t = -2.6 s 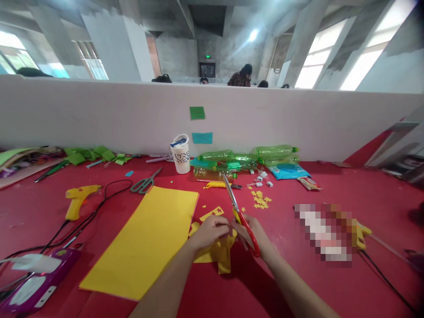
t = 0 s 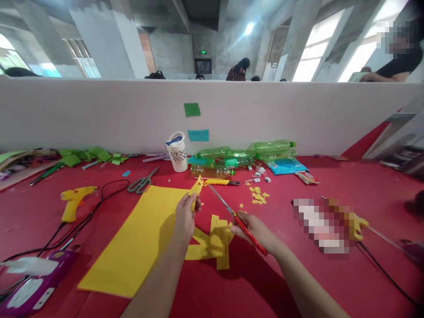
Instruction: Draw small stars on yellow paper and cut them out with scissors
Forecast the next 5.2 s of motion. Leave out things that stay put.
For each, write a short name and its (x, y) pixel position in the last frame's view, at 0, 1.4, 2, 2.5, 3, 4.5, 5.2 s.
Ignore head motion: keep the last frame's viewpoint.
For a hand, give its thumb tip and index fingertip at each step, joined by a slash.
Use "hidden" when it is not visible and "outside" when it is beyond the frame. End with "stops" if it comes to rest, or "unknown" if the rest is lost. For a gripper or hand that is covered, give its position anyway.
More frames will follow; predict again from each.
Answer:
red-handled scissors: (237, 218) (227, 222) stops
yellow paper strip with star cutouts: (196, 189) (202, 193) (202, 193) (202, 193) (202, 193) (202, 202) (201, 203)
left hand: (183, 197)/(183, 200) (190, 200)/(191, 202) (190, 200)/(190, 203) (189, 200)/(190, 203) (189, 201)/(190, 204) (188, 200)/(187, 208) (187, 200)/(186, 207)
right hand: (217, 231)/(227, 231) (210, 229)/(214, 240) stops

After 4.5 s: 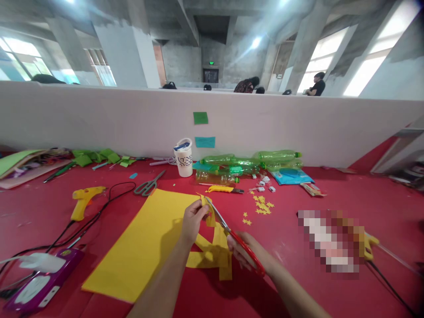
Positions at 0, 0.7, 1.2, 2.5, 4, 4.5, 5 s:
yellow paper strip with star cutouts: (208, 209) (207, 210) (202, 203) (212, 203) (202, 205) (206, 197) (199, 201)
left hand: (194, 206)/(193, 214) (193, 206)/(191, 213) (188, 203)/(187, 207) (187, 204)/(195, 203) (184, 200)/(185, 200) (192, 203)/(195, 209) (189, 202)/(188, 208)

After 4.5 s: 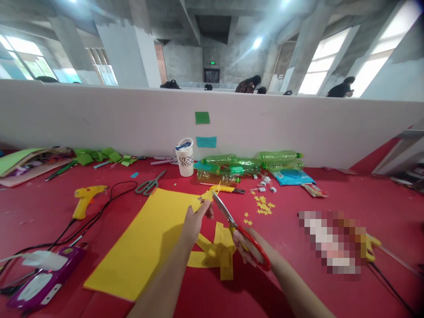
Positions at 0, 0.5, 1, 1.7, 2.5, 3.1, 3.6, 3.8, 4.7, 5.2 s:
red-handled scissors: (238, 228) (234, 231) stops
yellow paper strip with star cutouts: (207, 197) (200, 200) (203, 202) (202, 202) (203, 201) (201, 202) (202, 201) (202, 201) (198, 197) (199, 197)
left hand: (194, 203)/(197, 209) (190, 202)/(190, 208) (192, 203)/(192, 210) (193, 203)/(191, 209) (192, 203)/(191, 210) (193, 204)/(193, 212) (192, 203)/(192, 214) (192, 203)/(193, 213) (186, 201)/(187, 205) (188, 205)/(187, 210)
right hand: (219, 233)/(224, 247) (215, 241)/(222, 250) (216, 237)/(220, 250) (217, 236)/(221, 250) (217, 237)/(224, 249) (215, 238)/(217, 252) (212, 238)/(215, 253) (212, 237)/(215, 252) (212, 242)/(222, 250) (215, 241)/(224, 250)

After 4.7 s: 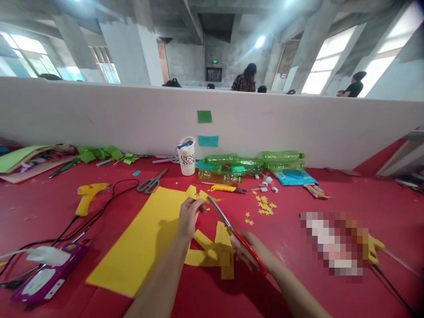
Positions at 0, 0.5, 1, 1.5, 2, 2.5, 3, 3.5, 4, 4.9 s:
left hand: (188, 200)/(189, 204) (190, 204)/(189, 209) (193, 203)/(194, 210) (192, 204)/(192, 211) (192, 205)/(191, 211) (192, 205)/(192, 212) (191, 205)/(191, 212) (191, 203)/(191, 212) (193, 204)/(193, 212) (194, 204)/(195, 212)

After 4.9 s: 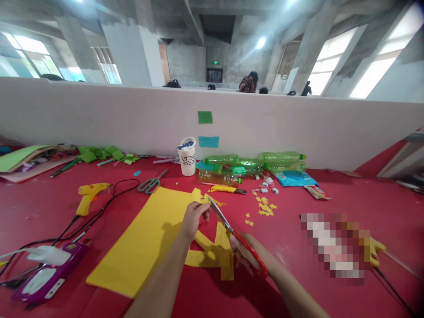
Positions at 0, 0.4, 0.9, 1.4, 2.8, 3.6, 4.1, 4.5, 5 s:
yellow paper strip with star cutouts: (202, 198) (202, 198) (206, 194) (208, 195) (214, 199) (215, 201) (216, 201) (215, 201) (209, 195)
right hand: (215, 238)/(219, 252) (215, 238)/(221, 252) (219, 241)/(224, 253) (220, 241)/(226, 253) (221, 242)/(226, 255) (222, 242)/(229, 255) (222, 242)/(229, 255) (222, 242)/(230, 255) (221, 242)/(227, 253)

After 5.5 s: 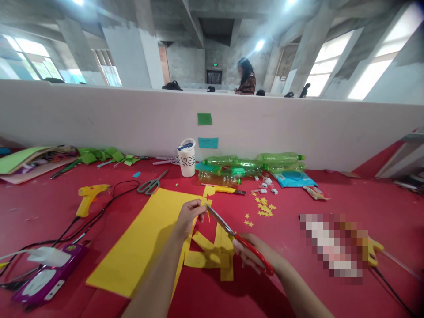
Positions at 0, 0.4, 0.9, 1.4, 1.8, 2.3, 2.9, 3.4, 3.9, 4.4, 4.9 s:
yellow paper strip with star cutouts: (208, 195) (206, 195) (209, 195) (212, 195) (213, 205) (216, 198) (211, 204) (211, 205) (211, 204) (207, 203) (207, 204)

